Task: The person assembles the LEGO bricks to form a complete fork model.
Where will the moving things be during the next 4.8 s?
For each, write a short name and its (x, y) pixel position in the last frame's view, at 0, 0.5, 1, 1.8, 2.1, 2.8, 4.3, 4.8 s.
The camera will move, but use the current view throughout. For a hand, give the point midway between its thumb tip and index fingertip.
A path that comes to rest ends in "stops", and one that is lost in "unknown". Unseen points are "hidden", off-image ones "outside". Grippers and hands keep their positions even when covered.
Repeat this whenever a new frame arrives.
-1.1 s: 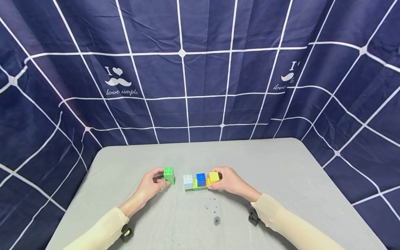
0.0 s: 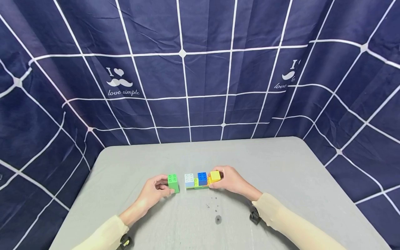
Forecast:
green LEGO brick stack: (173, 183) (180, 191) (189, 198) (201, 202) (204, 202) stops
left hand: (177, 187) (184, 196) (195, 203) (207, 208) (209, 207) (211, 208) (191, 191) (193, 184)

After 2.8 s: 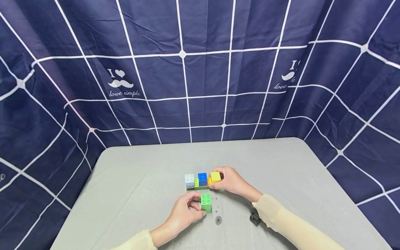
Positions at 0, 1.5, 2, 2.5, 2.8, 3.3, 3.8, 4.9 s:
left hand: (211, 209) (191, 191) (194, 185) (198, 185) (199, 186) (200, 186) (199, 186) (199, 182)

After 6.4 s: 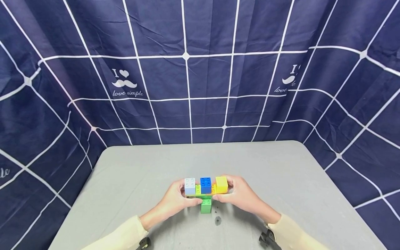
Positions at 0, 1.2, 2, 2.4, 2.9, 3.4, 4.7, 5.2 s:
left hand: (207, 196) (209, 202) (208, 202) (208, 202) (206, 201) (206, 202) (197, 198) (193, 199)
right hand: (219, 193) (220, 199) (220, 199) (221, 201) (220, 202) (220, 202) (223, 195) (231, 196)

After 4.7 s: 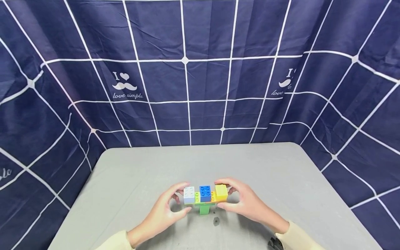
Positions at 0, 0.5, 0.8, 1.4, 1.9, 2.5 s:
green LEGO brick stack: (204, 210) (204, 210) (204, 209) (204, 215) stops
right hand: (222, 195) (229, 196) (229, 197) (228, 193) (228, 188) (224, 191)

